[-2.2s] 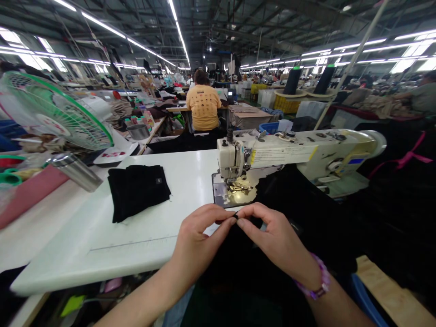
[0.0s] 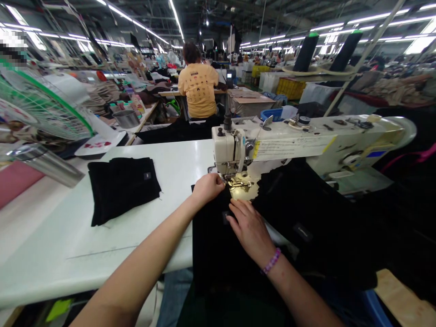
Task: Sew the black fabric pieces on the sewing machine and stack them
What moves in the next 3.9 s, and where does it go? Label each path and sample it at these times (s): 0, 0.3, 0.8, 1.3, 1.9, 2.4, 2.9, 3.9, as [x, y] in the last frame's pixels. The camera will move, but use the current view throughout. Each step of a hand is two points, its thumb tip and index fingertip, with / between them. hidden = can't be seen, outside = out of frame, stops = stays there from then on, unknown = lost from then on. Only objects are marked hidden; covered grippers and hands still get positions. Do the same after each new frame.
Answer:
left hand: [221, 185]/[220, 188] [221, 183]/[220, 187] [221, 183]/[220, 187] [221, 182]/[220, 187] [194, 295]/[188, 289] [195, 288]/[196, 302] [193, 286]/[197, 306] [187, 275]/[184, 300]
right hand: [230, 217]/[226, 207] [230, 214]/[225, 205] [229, 213]/[225, 204] [230, 213]/[225, 204] [227, 278]/[204, 264] [209, 284]/[194, 278] [207, 283]/[192, 281] [243, 250]/[245, 263]

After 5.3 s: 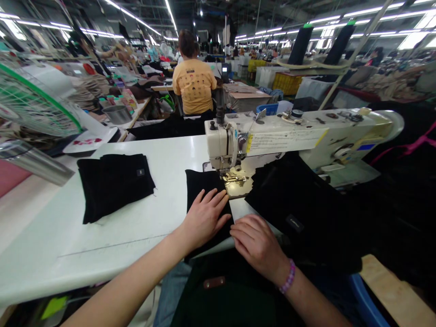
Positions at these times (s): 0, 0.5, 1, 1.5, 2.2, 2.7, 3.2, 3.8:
black fabric piece with small label: [207, 207] [206, 189] [205, 173] [201, 162] [192, 166] [178, 188] [74, 199] [74, 199]
black fabric piece with small label: [300, 205] [300, 205] [300, 205] [300, 205] [300, 205] [291, 201] [310, 202] [190, 280]
left hand: [228, 215]/[231, 198] [225, 220]/[230, 217] [222, 200]/[224, 197] [219, 185]/[221, 184] [216, 189]/[212, 175] [179, 172]/[173, 174] [146, 165]/[138, 156] [215, 218]/[213, 221]
right hand: [236, 235]/[229, 237] [229, 212]/[224, 214] [224, 197]/[222, 197] [225, 202]/[222, 203] [272, 209]/[276, 197] [284, 218]/[283, 207] [336, 216]/[339, 205] [248, 302]/[231, 322]

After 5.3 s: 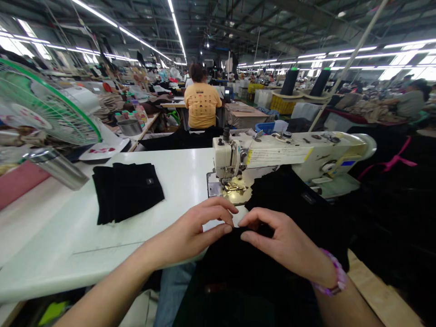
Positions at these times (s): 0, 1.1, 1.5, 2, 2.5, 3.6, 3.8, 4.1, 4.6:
black fabric piece with small label: [232, 259] [237, 265] [221, 252] [218, 235] [230, 249] [216, 231] [214, 229] stops
left hand: [231, 228]/[234, 235] [233, 229]/[238, 232] [183, 205]/[184, 208] [177, 200]/[173, 199] [227, 212]/[246, 205] [219, 190]/[219, 193] [219, 188]/[218, 190] stops
right hand: [242, 235]/[240, 231] [240, 229]/[236, 233] [247, 255]/[256, 245] [250, 211]/[245, 205] [243, 213]/[235, 196] [226, 225]/[224, 211] [224, 221]/[224, 208] stops

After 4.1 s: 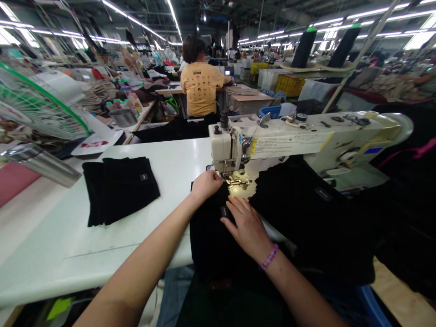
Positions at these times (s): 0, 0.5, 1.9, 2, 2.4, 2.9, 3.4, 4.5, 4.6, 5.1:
black fabric piece with small label: [214, 229] [214, 229] [195, 237] [194, 238] [198, 238] [213, 229] [215, 231] [212, 222] [212, 220] [209, 200]
left hand: [219, 181]/[218, 184] [219, 181]/[218, 184] [189, 287]/[192, 291] [189, 287]/[192, 292] [190, 279]/[192, 295] [197, 275]/[193, 293] [194, 269]/[188, 288] [236, 239]/[239, 221] [236, 237]/[239, 220] [231, 216]/[233, 203]
right hand: [224, 218]/[224, 204] [225, 217]/[225, 203] [209, 276]/[192, 276] [208, 276]/[191, 277] [225, 259]/[206, 252] [242, 248]/[241, 260] [242, 244]/[244, 258] [244, 253]/[238, 253] [243, 249]/[237, 251] [235, 223]/[233, 227]

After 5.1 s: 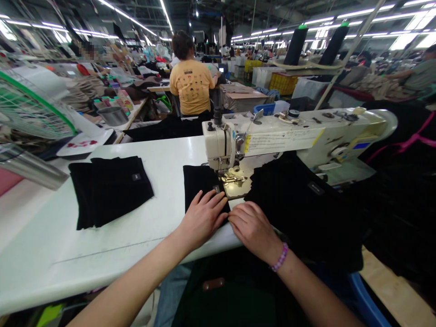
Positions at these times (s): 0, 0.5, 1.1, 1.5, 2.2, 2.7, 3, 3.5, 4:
black fabric piece with small label: [204, 198] [203, 182] [199, 167] [196, 166] [186, 185] [114, 185] [107, 192] stops
black fabric piece with small label: [300, 203] [300, 203] [300, 203] [300, 203] [300, 203] [292, 198] [232, 205] [214, 213] [226, 243]
left hand: [226, 213]/[229, 201] [224, 210]/[225, 207] [218, 189]/[219, 189] [218, 187]/[220, 183] [175, 176]/[167, 179] [107, 167]/[85, 157] [200, 238]/[206, 203] [183, 198]/[193, 192] [208, 206]/[210, 197]
right hand: [231, 220]/[228, 224] [227, 202]/[222, 203] [223, 193]/[220, 194] [227, 209]/[220, 202] [266, 221]/[269, 200] [286, 216]/[279, 207] [246, 231]/[241, 214] [218, 250]/[227, 215] [243, 211]/[235, 195]

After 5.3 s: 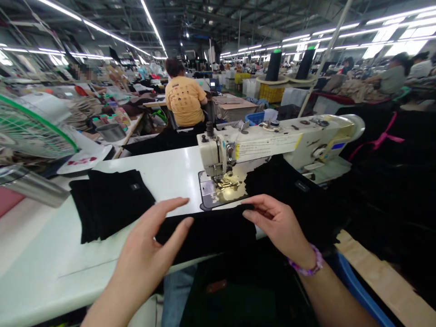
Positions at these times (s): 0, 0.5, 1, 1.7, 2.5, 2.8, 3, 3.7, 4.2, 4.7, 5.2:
black fabric piece with small label: [211, 233] [220, 253] [232, 256] [219, 241] [225, 249] [219, 238] [213, 244] [213, 232] [212, 232] [211, 231] [210, 228]
left hand: [192, 220]/[188, 202] [229, 221]/[233, 212] [232, 221]/[239, 214] [197, 208]/[196, 207] [223, 218]/[234, 217] [214, 198]/[216, 204] [210, 194]/[211, 199] [211, 186]/[211, 190] [211, 186]/[211, 190] [210, 183]/[211, 187] [184, 267]/[182, 267]
right hand: [243, 213]/[243, 206] [238, 221]/[243, 221] [241, 216]/[238, 218] [244, 221]/[249, 221] [232, 219]/[226, 208] [230, 220]/[225, 213] [224, 221]/[221, 213] [222, 213]/[217, 207] [222, 213]/[217, 207] [221, 212]/[217, 205] [224, 267]/[205, 253]

